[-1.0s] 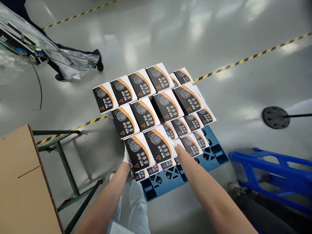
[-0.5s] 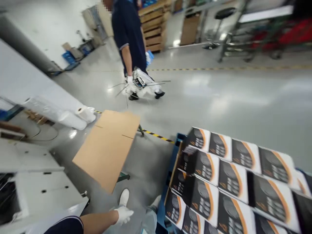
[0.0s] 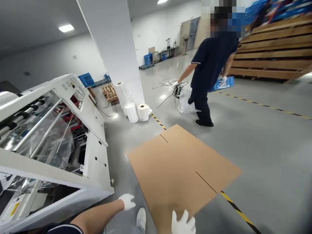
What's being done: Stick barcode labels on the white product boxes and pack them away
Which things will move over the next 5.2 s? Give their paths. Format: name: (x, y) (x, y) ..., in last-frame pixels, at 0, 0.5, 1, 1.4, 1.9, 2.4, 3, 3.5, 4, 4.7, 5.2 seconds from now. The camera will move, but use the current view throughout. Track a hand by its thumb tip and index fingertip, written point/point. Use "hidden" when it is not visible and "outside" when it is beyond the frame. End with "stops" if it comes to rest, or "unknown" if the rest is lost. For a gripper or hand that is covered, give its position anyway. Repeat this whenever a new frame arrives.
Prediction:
flattened brown cardboard carton: (179, 174) (166, 160) (178, 135) (182, 106) (179, 87) (173, 78) (162, 72) (156, 70) (148, 70) (141, 71) (137, 72)
left hand: (136, 204)/(135, 198) (153, 151)/(153, 146) (166, 128)/(165, 125) (172, 106)/(170, 105) (171, 90)/(169, 90) (169, 80)/(166, 80) (159, 75)/(157, 75) (153, 72)/(151, 73) (148, 72)/(146, 73) (141, 72)/(140, 73) (138, 72)/(137, 73)

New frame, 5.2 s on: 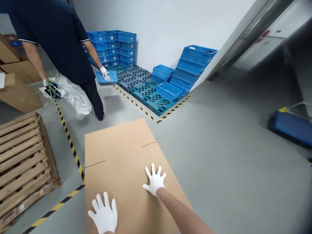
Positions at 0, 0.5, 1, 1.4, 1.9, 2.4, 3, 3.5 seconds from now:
flattened brown cardboard carton: (128, 181) (123, 136) (116, 110) (106, 97) (95, 85) (85, 80) (73, 72) (70, 66)
left hand: (110, 200)/(104, 193) (108, 147)/(102, 145) (105, 118)/(100, 118) (97, 105)/(92, 105) (88, 91)/(84, 93) (77, 83)/(73, 84) (65, 74)/(62, 74) (62, 67)/(60, 67)
right hand: (143, 187)/(146, 168) (134, 135)/(133, 129) (123, 108)/(121, 105) (112, 96)/(111, 95) (101, 84)/(101, 85) (91, 80)/(90, 78) (79, 71)/(79, 71) (75, 66)/(76, 65)

